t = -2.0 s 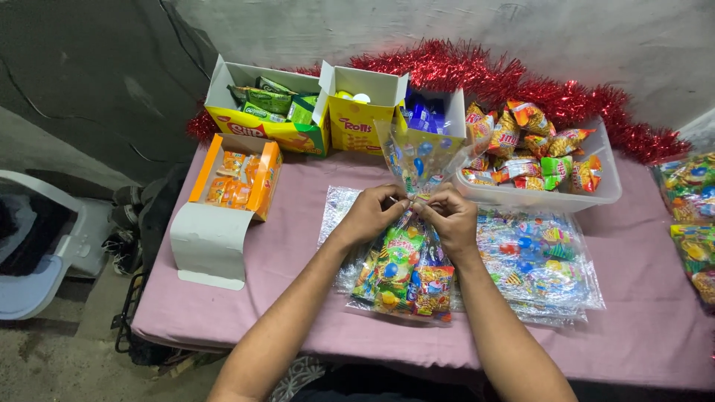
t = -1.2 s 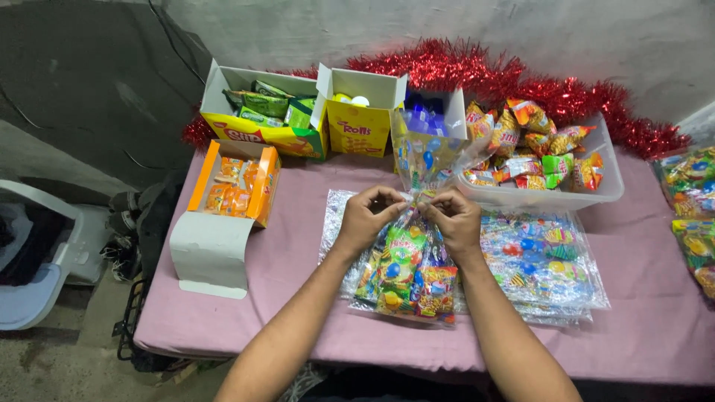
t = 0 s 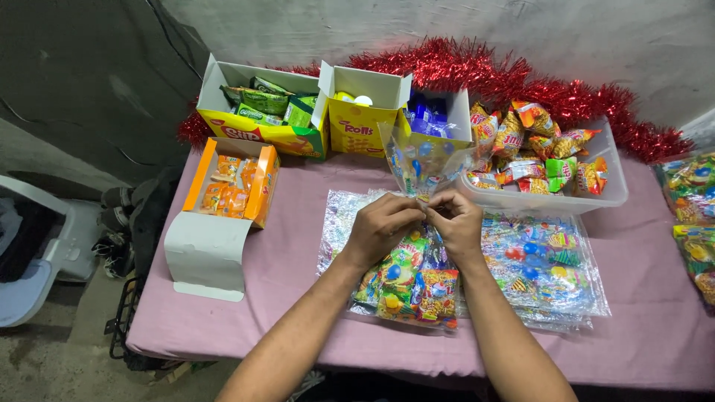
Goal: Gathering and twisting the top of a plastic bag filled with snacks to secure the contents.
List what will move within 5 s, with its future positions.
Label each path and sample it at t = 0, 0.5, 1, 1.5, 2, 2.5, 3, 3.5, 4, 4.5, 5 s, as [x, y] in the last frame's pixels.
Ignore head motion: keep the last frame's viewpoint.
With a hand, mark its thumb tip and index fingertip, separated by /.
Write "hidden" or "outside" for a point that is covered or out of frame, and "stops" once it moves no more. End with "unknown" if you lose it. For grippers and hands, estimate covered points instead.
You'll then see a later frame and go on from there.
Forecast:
left hand: [423, 217]/[424, 217] [418, 210]/[424, 209] [413, 209]/[415, 204] [415, 208]/[415, 202] [413, 208]/[414, 204] [414, 209]/[415, 206] [415, 207]/[415, 198] [413, 205]/[414, 200] [412, 210]/[411, 204] [415, 215]/[414, 211] [412, 213]/[406, 212]

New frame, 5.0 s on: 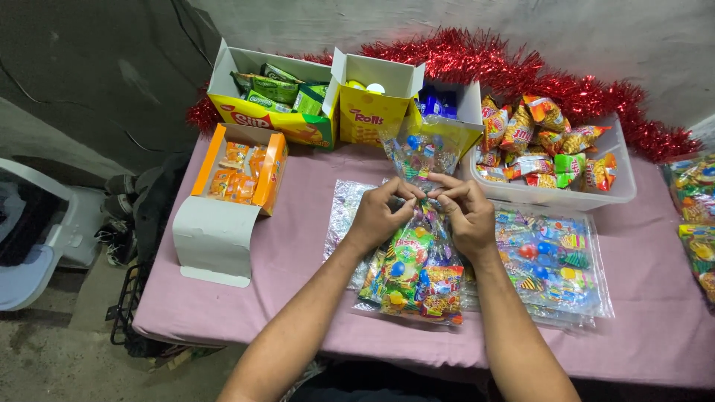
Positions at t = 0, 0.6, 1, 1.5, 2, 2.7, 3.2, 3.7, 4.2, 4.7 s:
left hand: [420, 204]/[415, 202] [414, 199]/[410, 198] [420, 206]/[416, 205] [418, 201]/[414, 199] [412, 196]/[409, 195] [425, 208]/[424, 197] [426, 198]/[419, 197] [428, 197]/[421, 197] [412, 197]/[412, 193] [411, 164]/[374, 151]
right hand: [439, 194]/[441, 198] [447, 190]/[450, 194] [429, 199]/[435, 205] [447, 188]/[449, 195] [451, 190]/[453, 195] [437, 193]/[440, 195] [432, 201]/[448, 196] [418, 213]/[426, 208] [425, 204]/[429, 205] [432, 201]/[433, 207]

